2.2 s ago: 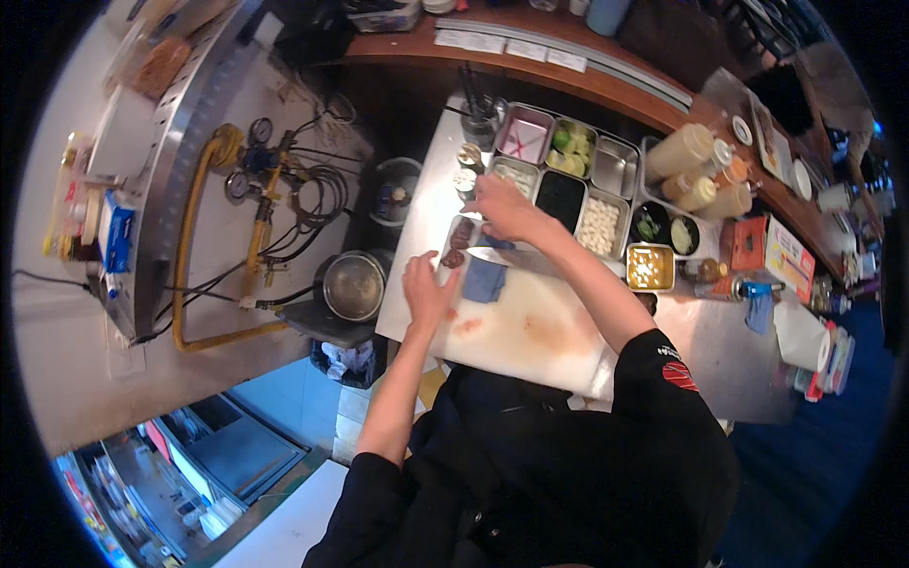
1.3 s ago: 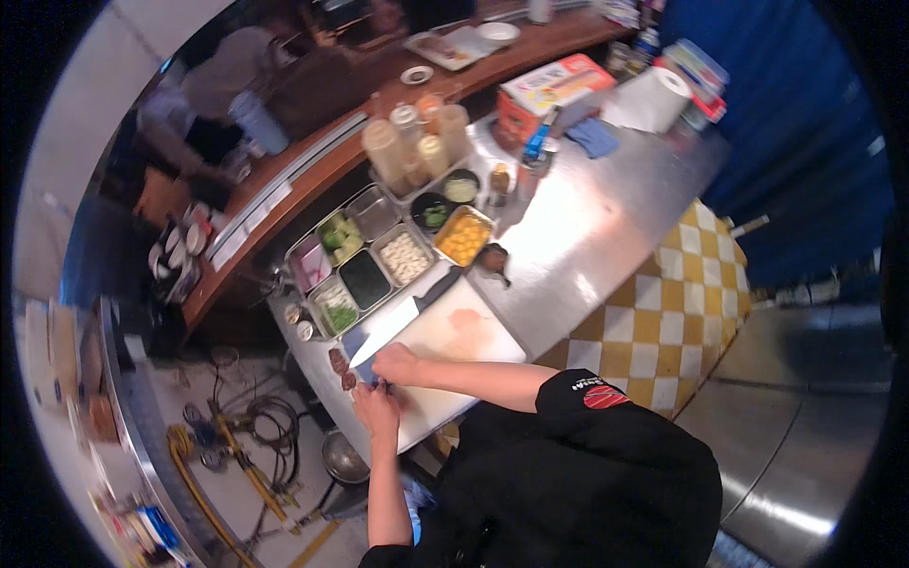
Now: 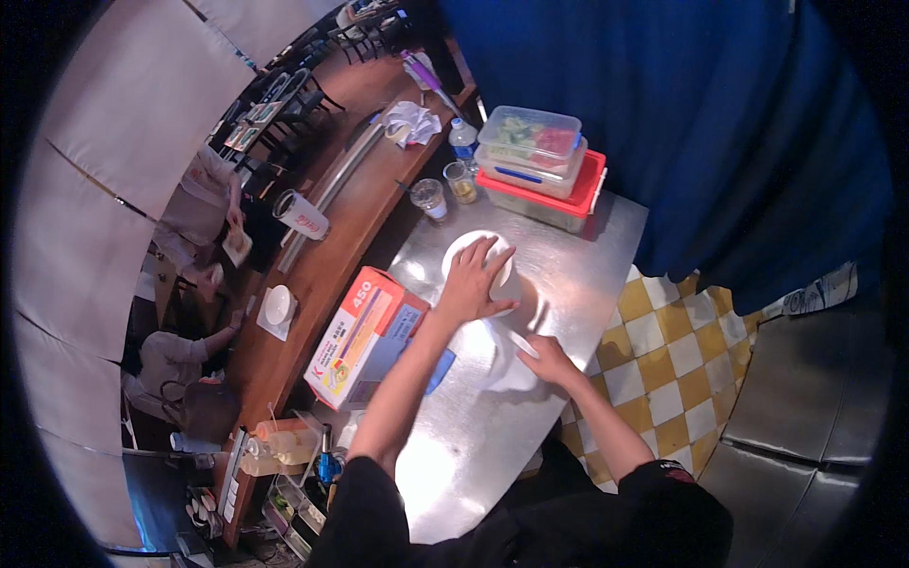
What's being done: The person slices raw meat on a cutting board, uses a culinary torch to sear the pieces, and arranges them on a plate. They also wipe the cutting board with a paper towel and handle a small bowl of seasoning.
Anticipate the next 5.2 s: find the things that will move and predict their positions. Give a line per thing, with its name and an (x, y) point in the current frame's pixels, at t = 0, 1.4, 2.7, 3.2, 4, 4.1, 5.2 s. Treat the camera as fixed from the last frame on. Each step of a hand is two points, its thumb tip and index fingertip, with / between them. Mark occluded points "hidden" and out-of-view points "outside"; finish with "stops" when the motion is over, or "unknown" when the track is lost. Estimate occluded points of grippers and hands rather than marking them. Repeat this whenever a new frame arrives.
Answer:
white paper towel roll: (480, 273) (515, 316) (486, 293) stops
white paper towel sheet: (511, 358) (569, 365) (508, 359) (427, 544) outside outside (374, 564)
left hand: (513, 302)/(509, 256) (506, 314)/(513, 276) (527, 438)/(521, 407) (418, 555)/(430, 541) outside outside outside
right hand: (520, 351)/(527, 348) (565, 371)/(562, 363) (482, 341)/(463, 351) (451, 551)/(440, 536) outside outside outside/(363, 554)

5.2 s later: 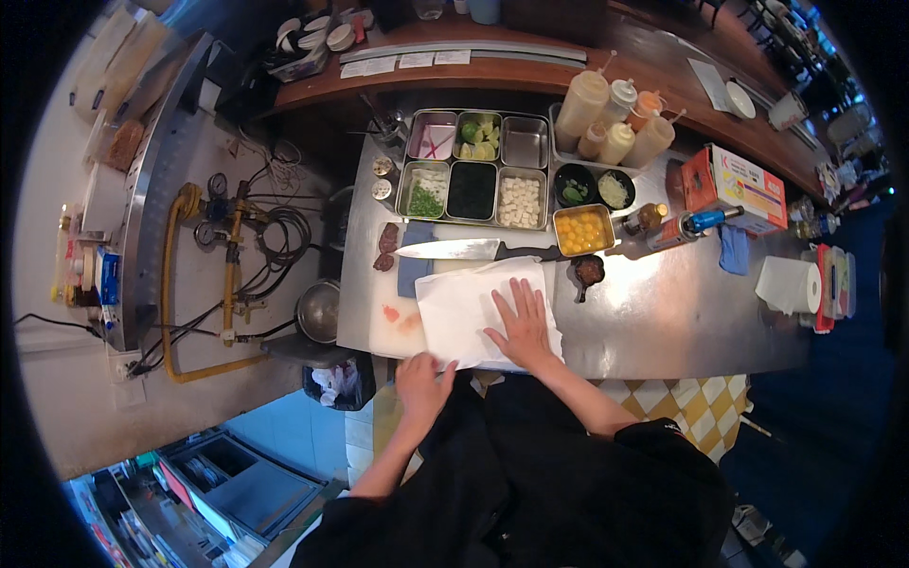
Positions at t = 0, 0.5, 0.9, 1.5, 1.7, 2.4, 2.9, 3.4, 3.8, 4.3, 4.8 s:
white paper towel sheet: (483, 312) (495, 309) (495, 309) (489, 308) (487, 310) (481, 312) (427, 318) (429, 312) (438, 317) (466, 323) (409, 325)
left hand: (459, 365)/(440, 354) (502, 330)/(489, 290) (507, 343)/(507, 302) (481, 330)/(464, 297) (434, 305)/(415, 292) (426, 311)/(419, 300) (375, 309)/(365, 294) (424, 329)/(405, 295) (438, 331)/(429, 301) (465, 323)/(474, 308) (397, 325)/(393, 307)
right hand: (488, 330)/(494, 292) (500, 317)/(509, 281) (512, 312)/(517, 278) (500, 305)/(522, 274) (497, 307)/(521, 275) (488, 307)/(504, 279) (428, 326)/(450, 295) (435, 323)/(444, 294) (444, 320)/(443, 295) (469, 343)/(463, 307) (408, 310)/(408, 292)

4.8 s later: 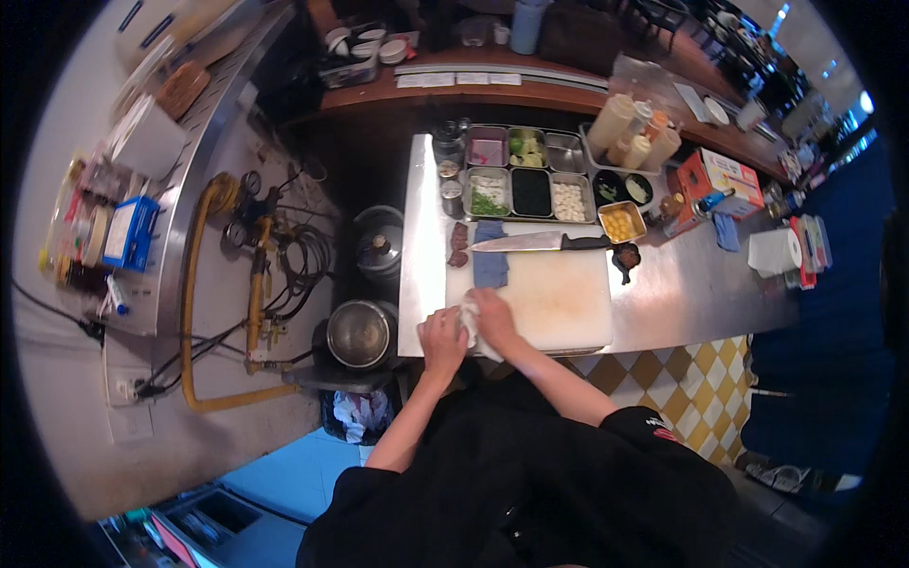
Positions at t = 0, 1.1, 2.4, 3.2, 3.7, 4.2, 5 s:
white paper towel sheet: (473, 327) (525, 295) (596, 285) (601, 285) (440, 320) (605, 273) (552, 322)
left hand: (462, 328)/(458, 309) (446, 350)/(443, 341) (426, 365)/(429, 356) (424, 369)/(427, 360) (418, 372)/(420, 361) (496, 357)/(502, 340) (547, 335)/(546, 319)
right hand: (468, 313)/(468, 295) (514, 313)/(513, 289) (560, 311)/(587, 278) (561, 314)/(591, 281) (432, 368)/(437, 324) (564, 294)/(594, 268) (570, 336)/(557, 325)

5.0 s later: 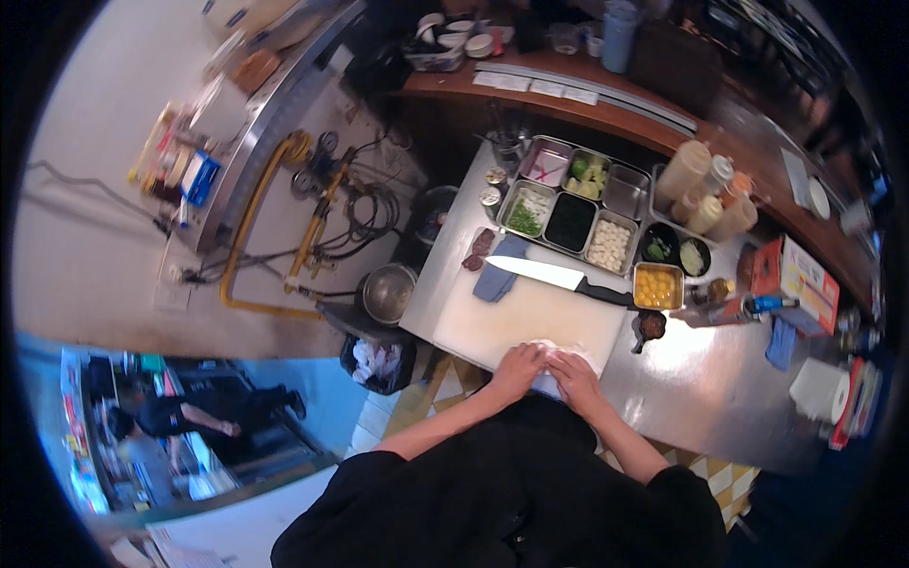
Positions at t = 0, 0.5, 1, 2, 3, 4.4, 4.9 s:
white paper towel sheet: (548, 358) (580, 351) (452, 332) (572, 341) (353, 387) hidden hidden
left hand: (539, 368)/(545, 352) (575, 355)/(579, 342) (446, 334)/(449, 325) (564, 349)/(573, 337) (352, 382)/(359, 374) (282, 460)/(283, 457) (251, 414)/(254, 413)
right hand: (560, 379)/(550, 362) (585, 358)/(583, 350) (460, 341)/(452, 328) (566, 365)/(569, 344) (350, 388)/(344, 378) (306, 379)/(313, 377) (291, 352)/(297, 348)

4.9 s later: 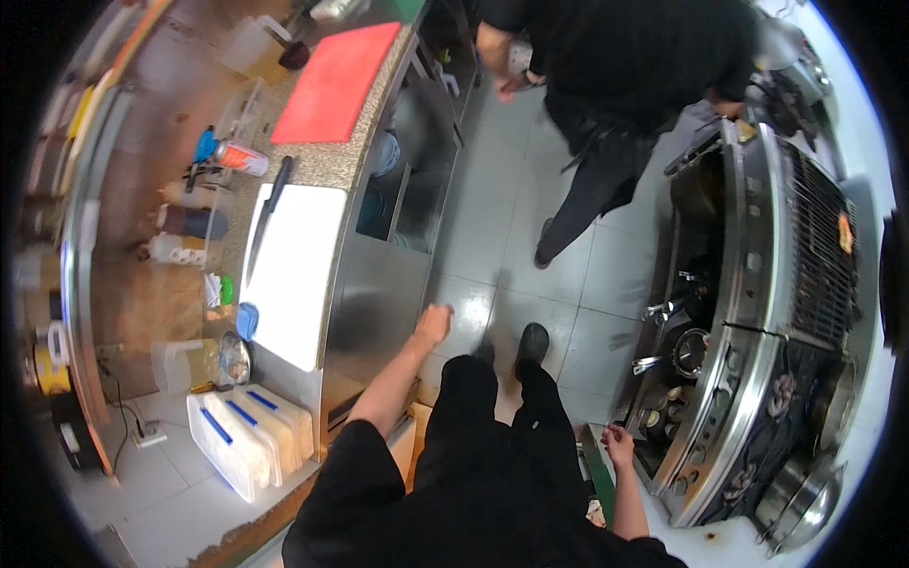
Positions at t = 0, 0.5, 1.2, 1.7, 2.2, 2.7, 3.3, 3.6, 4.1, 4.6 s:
small glossy black bowl: hidden hidden hidden (362, 170) (415, 209) (547, 500) outside outside outside outside
left hand: (446, 319)/(450, 318) (422, 159)/(400, 157) (355, 151)/(341, 154) (365, 164)/(359, 164) (422, 208)/(410, 205) (531, 476)/(531, 499) outside outside outside outside
right hand: (606, 431)/(609, 426) (556, 478)/(553, 483) (525, 439)/(521, 449) (522, 442)/(517, 452) (510, 476)/(501, 477) (566, 502)/(562, 483) outside outside outside outside

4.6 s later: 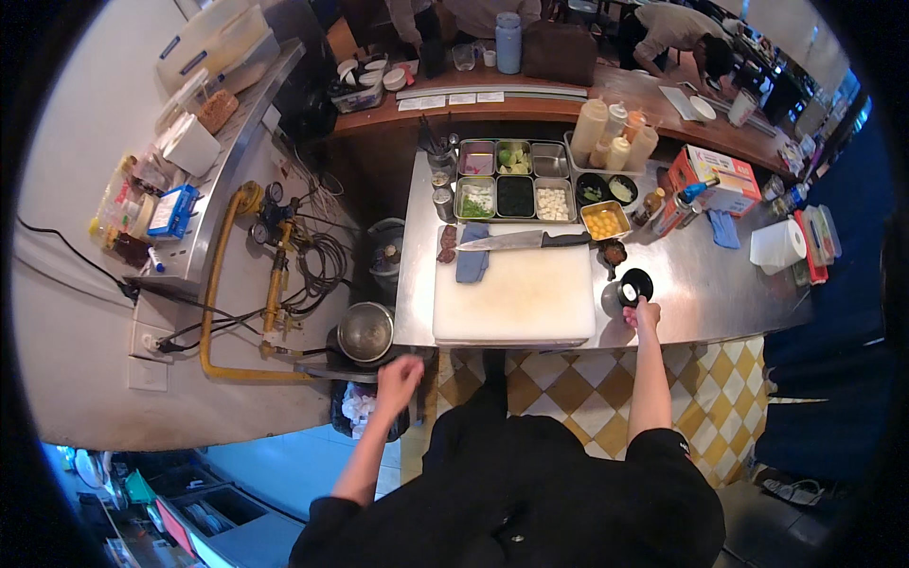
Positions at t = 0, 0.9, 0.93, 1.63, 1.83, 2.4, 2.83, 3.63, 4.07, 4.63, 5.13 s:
black-handled chef's knife: (523, 241) (519, 248) (520, 249) (580, 290) (560, 296) (549, 304) (554, 324) (557, 289) stops
small rounded piece of raw meat: (446, 256) (443, 274) (444, 275) (539, 292) (544, 298) (545, 300) (545, 300) (540, 292) stops
left hand: (419, 368)/(419, 366) (440, 286)/(434, 276) (440, 287)/(434, 277) (530, 305)/(526, 300) (536, 312)/(531, 304) (539, 308)/(539, 300) (538, 307)/(538, 302) (535, 305)/(533, 300) (538, 306)/(535, 299) stops
right hand: (641, 295)/(633, 310) (561, 265)/(559, 248) (562, 267)/(561, 251) (579, 338)/(583, 333) (562, 341)/(570, 337) (558, 350)/(566, 344) (565, 375)/(573, 365) (569, 336)/(576, 328) stops

